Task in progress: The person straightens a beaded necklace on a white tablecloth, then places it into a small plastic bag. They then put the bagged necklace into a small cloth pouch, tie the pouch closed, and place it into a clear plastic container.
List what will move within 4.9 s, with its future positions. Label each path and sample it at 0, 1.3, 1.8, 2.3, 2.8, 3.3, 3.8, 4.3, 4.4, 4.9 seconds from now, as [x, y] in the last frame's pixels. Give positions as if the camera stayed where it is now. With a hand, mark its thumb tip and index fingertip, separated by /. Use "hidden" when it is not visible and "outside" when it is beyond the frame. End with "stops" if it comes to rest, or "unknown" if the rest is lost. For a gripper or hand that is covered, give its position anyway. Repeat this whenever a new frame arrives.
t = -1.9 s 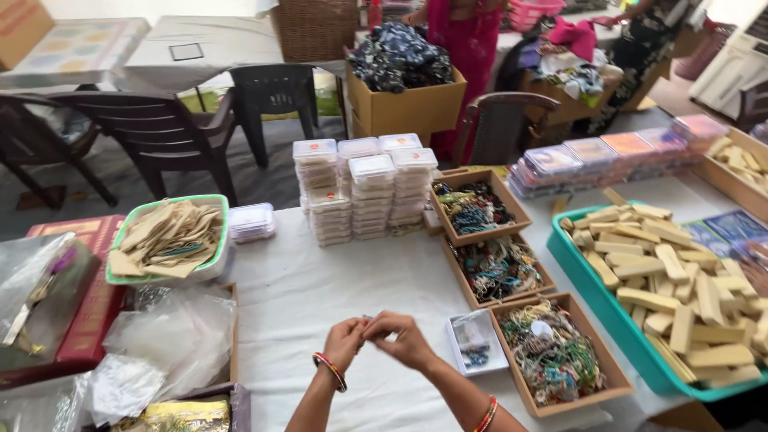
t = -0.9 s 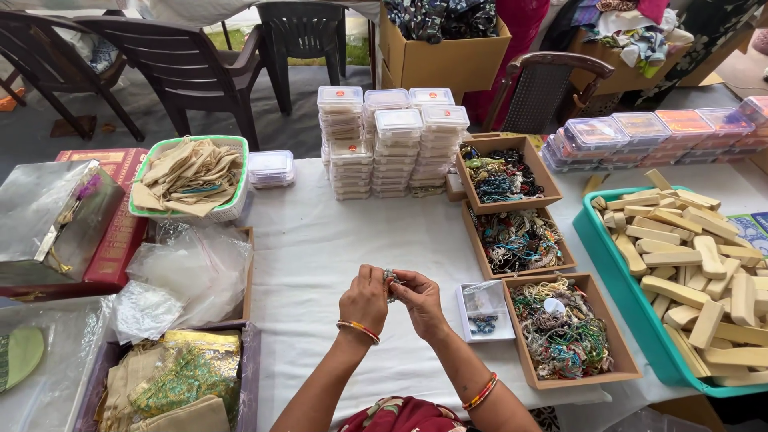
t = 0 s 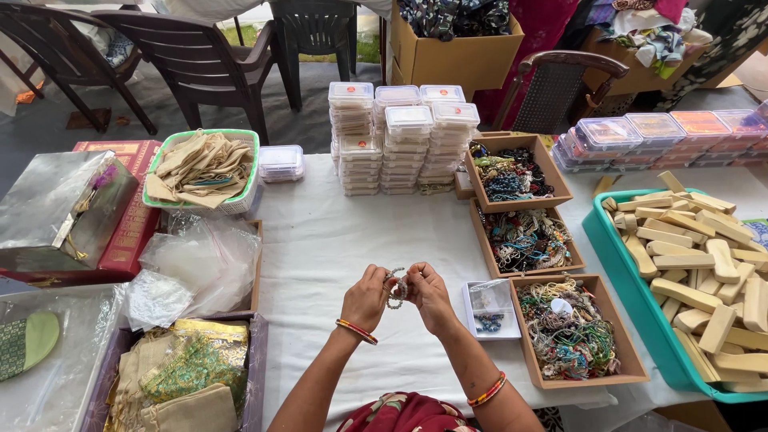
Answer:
beaded necklace: [396, 288] [395, 289] [391, 291] [399, 289] [391, 294] [378, 294] [373, 293] [385, 299] [392, 300] [394, 316]
left hand: [395, 278]/[387, 280] [393, 277]/[385, 277] [387, 276]/[384, 286] [388, 277]/[393, 291] [385, 281]/[389, 288] [372, 284]/[369, 292] [364, 290]/[366, 288] [280, 264]/[269, 259] [243, 257]/[223, 252] [215, 247]/[208, 256]
right hand: [412, 269]/[407, 274] [396, 292]/[398, 276] [391, 290]/[404, 279] [407, 278]/[409, 272] [394, 290]/[388, 273] [381, 289]/[375, 274] [380, 288]/[377, 279] [388, 290]/[385, 284] [395, 291]/[392, 285] [396, 307]/[393, 302]

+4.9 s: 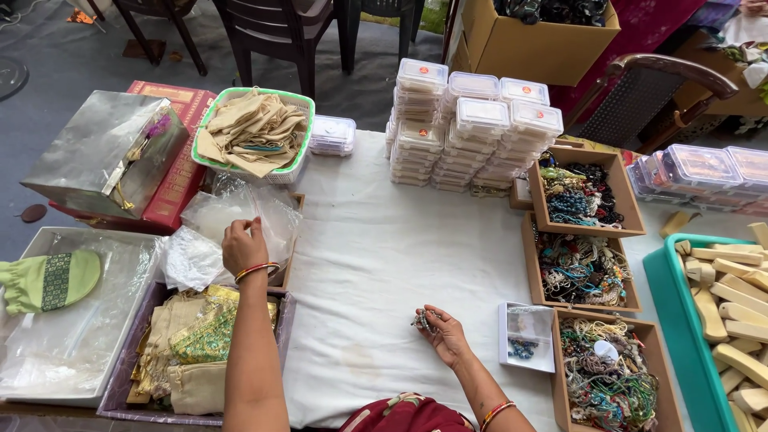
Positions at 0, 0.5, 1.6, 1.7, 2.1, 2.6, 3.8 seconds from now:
small clear plastic bag: hidden hidden hidden hidden [227, 225] [296, 208] [408, 304]
left hand: [258, 219]/[249, 227] [245, 237]/[240, 236] [234, 236]/[203, 216] [229, 235]/[203, 218] [234, 238]/[211, 222] [290, 224]/[287, 222] [414, 312]/[409, 314]

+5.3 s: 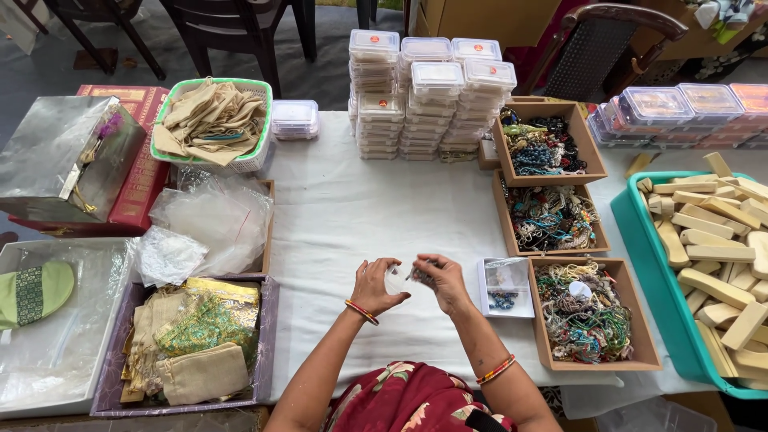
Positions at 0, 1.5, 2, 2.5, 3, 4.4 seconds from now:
beaded necklace: [421, 272] [399, 280] [393, 283] [395, 274] [386, 263] [386, 263]
larger beige drawstring pouch: [204, 373] [204, 373] [204, 373] [204, 373] [204, 373] [188, 325]
left hand: [409, 298]/[399, 264] [416, 287]/[406, 236] [410, 282]/[389, 227] [398, 330]/[404, 255] [350, 311]/[331, 271] [210, 323]/[172, 324]
right hand: [417, 264]/[416, 259] [403, 282]/[401, 272] [424, 261]/[428, 244] [435, 259]/[438, 246] [394, 301]/[399, 267] [399, 301]/[402, 274]

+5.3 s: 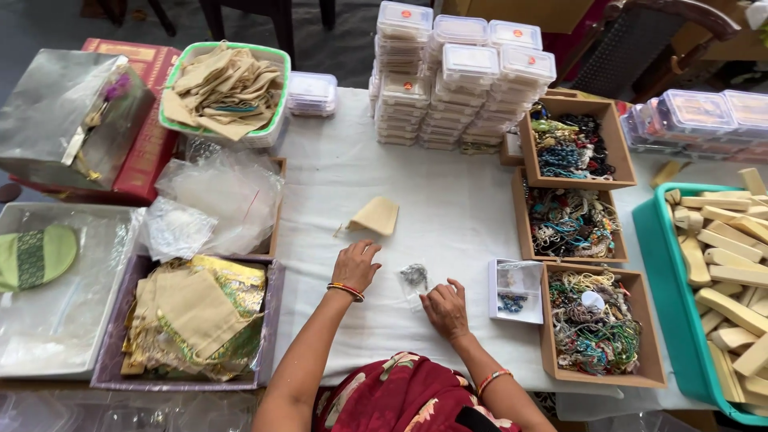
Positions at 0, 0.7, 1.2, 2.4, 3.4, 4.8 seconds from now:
beaded necklace: [414, 275] [406, 248] [401, 259] [390, 258] [390, 263] hidden
small clear plastic bag: [414, 283] [406, 256] [401, 268] [391, 270] [391, 272] hidden
small beige cloth pouch: [376, 216] [356, 211] [378, 228] [389, 243] [393, 244] [395, 252]
left hand: [380, 265]/[379, 247] [369, 227]/[371, 226] [388, 253]/[385, 247] [383, 272]/[376, 263] [381, 273]/[381, 263] [389, 271]/[371, 258]
right hand: [421, 296]/[428, 299] [412, 296]/[420, 272] [406, 281]/[417, 274] [407, 265]/[414, 264] [405, 280]/[421, 272] [399, 275]/[396, 266]

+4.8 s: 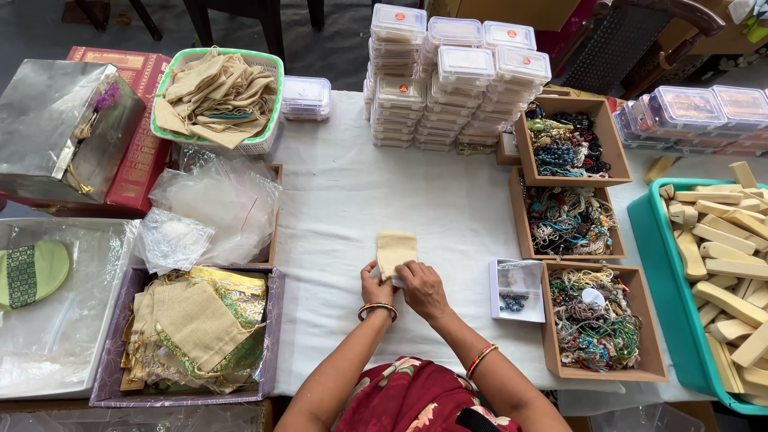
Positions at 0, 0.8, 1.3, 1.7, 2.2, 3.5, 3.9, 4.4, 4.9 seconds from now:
small beige cloth pouch: [397, 256] [409, 258] [417, 263] [418, 274] [409, 279] [422, 267] [386, 247] stops
left hand: [391, 275]/[373, 262] [395, 282]/[387, 267] [400, 261]/[394, 262] [397, 266]/[395, 265] [391, 271]/[395, 263] [408, 266]/[398, 250] [366, 272]/[368, 241] [358, 262]/[358, 261] [380, 265]/[384, 261]
right hand: [403, 279]/[400, 270] [414, 286]/[414, 264] [438, 271]/[445, 252] [439, 282]/[441, 266] [441, 285]/[435, 275] [432, 258]/[435, 256] [408, 287]/[410, 277] [418, 269]/[416, 268] [413, 266]/[411, 266]

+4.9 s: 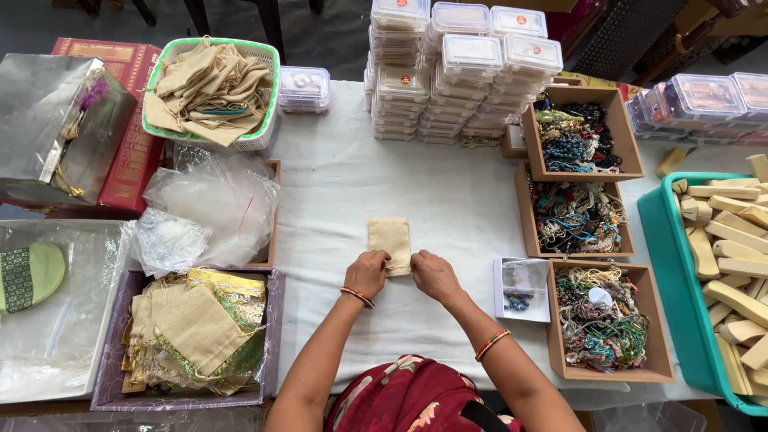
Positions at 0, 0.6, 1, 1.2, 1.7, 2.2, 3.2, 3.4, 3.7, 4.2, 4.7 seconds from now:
small beige cloth pouch: [389, 245] [390, 243] [389, 241] [390, 251] [389, 261] [390, 262] [393, 269] [393, 268] [393, 267] [395, 266] [401, 280]
left hand: [383, 266]/[386, 262] [390, 283]/[385, 264] [380, 267]/[382, 263] [382, 272]/[382, 269] [382, 283]/[387, 280] [370, 281]/[376, 274] [383, 271]/[372, 280] [384, 263]/[371, 279] [379, 262]/[371, 275] [381, 261]/[377, 249] [395, 272]/[386, 255]
right hand: [417, 267]/[415, 267] [405, 264]/[395, 259] [406, 272]/[391, 256] [407, 276]/[393, 264] [408, 281]/[397, 272] [409, 285]/[404, 276] [412, 275]/[414, 279] [409, 265]/[408, 272] [405, 259]/[407, 254] [407, 255]/[410, 251] [409, 269]/[409, 265]

